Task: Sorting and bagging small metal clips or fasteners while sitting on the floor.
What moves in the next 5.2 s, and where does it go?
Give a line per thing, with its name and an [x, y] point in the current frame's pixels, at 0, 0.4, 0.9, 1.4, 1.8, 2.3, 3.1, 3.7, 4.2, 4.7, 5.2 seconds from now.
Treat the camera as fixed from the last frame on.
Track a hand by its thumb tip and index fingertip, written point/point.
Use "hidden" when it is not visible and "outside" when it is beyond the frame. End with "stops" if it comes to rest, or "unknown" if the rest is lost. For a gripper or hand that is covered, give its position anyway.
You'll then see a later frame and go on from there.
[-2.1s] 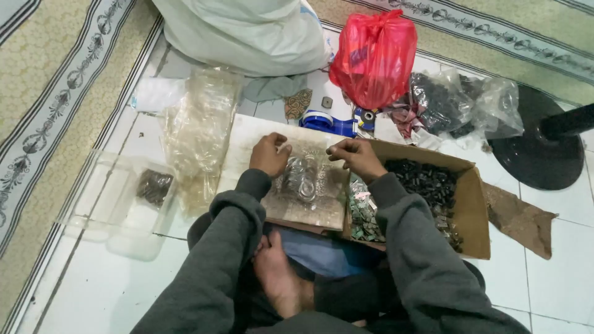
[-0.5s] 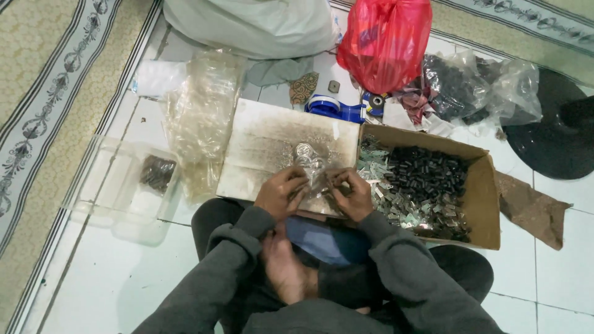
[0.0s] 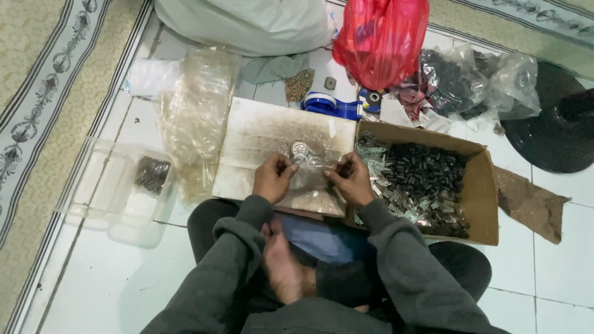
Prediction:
right hand: [324, 173]/[339, 164] [327, 170]/[341, 162] [326, 171]/[340, 161] [325, 170]/[338, 160] [327, 171]/[340, 160] [329, 167]/[340, 159] [327, 168]/[337, 158] [330, 160]/[341, 152] [313, 178]/[323, 166] [317, 176]/[318, 167] [319, 172]/[321, 163]

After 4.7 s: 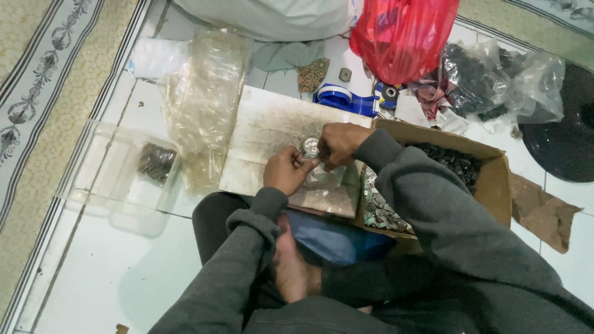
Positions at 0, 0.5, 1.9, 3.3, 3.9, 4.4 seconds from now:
clear plastic bag of metal rings: [314, 158] [315, 157] [315, 159] [320, 160] [318, 170] [311, 165]
left hand: [312, 162]/[299, 164] [313, 162]/[300, 165] [318, 172]/[299, 165] [317, 172]/[312, 146] [306, 198]/[308, 179] [309, 179]/[297, 147]
right hand: [328, 172]/[330, 163] [330, 168]/[332, 158] [328, 151]/[329, 146] [324, 168]/[327, 146] [315, 193]/[327, 183] [319, 168]/[326, 139]

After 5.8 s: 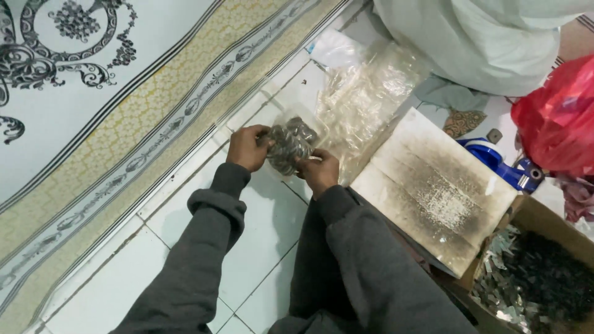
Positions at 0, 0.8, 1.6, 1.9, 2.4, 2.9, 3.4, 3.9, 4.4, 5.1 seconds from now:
clear plastic bag of metal rings: [288, 149] [284, 145] [286, 151] [272, 157] [310, 183] stops
left hand: [269, 141]/[267, 130] [280, 158]/[273, 144] [270, 166]/[264, 148] [271, 172]/[257, 147] [401, 230]/[394, 211] [405, 234]/[381, 179] [404, 232]/[392, 182] [510, 295]/[500, 274] [461, 246]/[440, 232] [471, 229]/[458, 228]
right hand: [296, 158]/[309, 153] [286, 160]/[293, 157] [281, 187]/[284, 165] [340, 221]/[338, 199] [437, 279]/[439, 269] [461, 220]/[475, 205] [550, 278]/[551, 270] [496, 266]/[515, 247] [473, 243]/[498, 224] [491, 232]/[500, 231]

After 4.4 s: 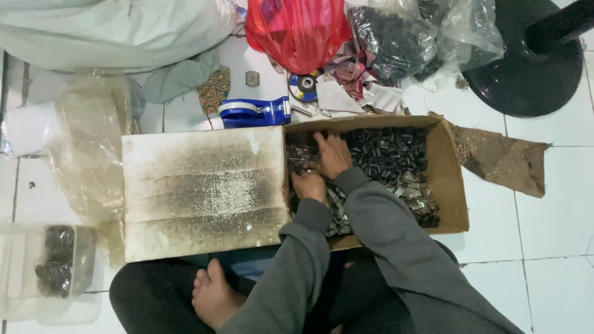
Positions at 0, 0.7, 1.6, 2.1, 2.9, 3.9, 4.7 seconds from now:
handful of flat silver metal pieces: hidden [309, 149] [314, 153] [314, 152] [312, 153] [215, 174] [213, 179]
left hand: [306, 174]/[291, 172] [300, 156]/[300, 158] [291, 147]/[305, 151] [299, 147]/[307, 151] [294, 143]/[294, 139] [186, 176]/[170, 154] [211, 188]/[203, 158]
right hand: [312, 165]/[316, 135] [314, 147]/[318, 142] [315, 147]/[314, 146] [327, 143]/[328, 148] [312, 154]/[318, 158] [220, 178]/[225, 147] [218, 181]/[205, 158]

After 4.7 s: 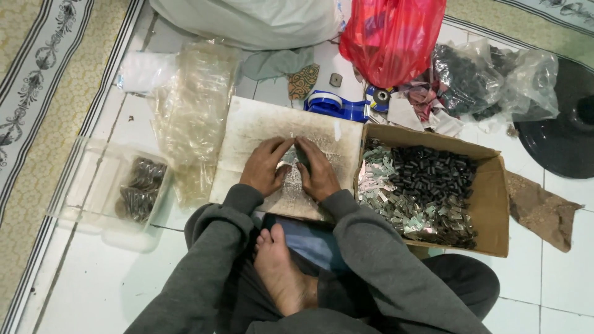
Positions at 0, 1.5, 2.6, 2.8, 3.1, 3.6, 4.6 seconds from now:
handful of flat silver metal pieces: hidden hidden [368, 156] [379, 153] [377, 158] [386, 150] [296, 160]
left hand: [289, 167]/[294, 139] [368, 160]/[359, 170] [362, 154]/[359, 159] [365, 149]/[363, 155] [373, 144]/[364, 150] [388, 153]/[381, 150] [287, 157]/[285, 142]
right hand: [298, 163]/[297, 139] [363, 165]/[366, 145] [374, 158]/[379, 151] [386, 156]/[399, 150] [390, 157]/[388, 160] [398, 150]/[405, 149] [309, 167]/[306, 149]

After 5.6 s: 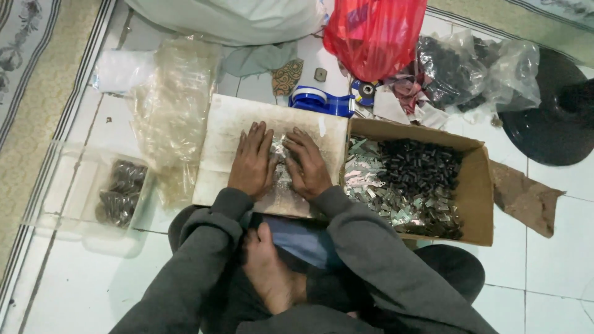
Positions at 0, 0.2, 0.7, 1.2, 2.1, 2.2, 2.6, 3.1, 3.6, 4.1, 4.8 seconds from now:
handful of flat silver metal pieces: hidden hidden hidden hidden [370, 146] [368, 149] [371, 146] [371, 139] [277, 147] [279, 157] [269, 156]
left hand: [278, 155]/[272, 129] [327, 164]/[333, 150] [367, 181]/[346, 169] [385, 169]/[386, 174] [363, 141]/[356, 149] [361, 141]/[356, 149] [367, 142]/[351, 146] [360, 141]/[351, 140] [274, 147]/[253, 137] [269, 151]/[257, 126] [270, 159]/[265, 135]
right hand: [286, 158]/[283, 143] [350, 139]/[346, 133] [357, 164]/[370, 141] [353, 160]/[362, 145] [372, 148]/[374, 142] [371, 151]/[373, 146] [380, 147]/[379, 140] [386, 138]/[386, 134] [296, 144]/[295, 141] [292, 165]/[292, 145] [274, 151]/[266, 138]

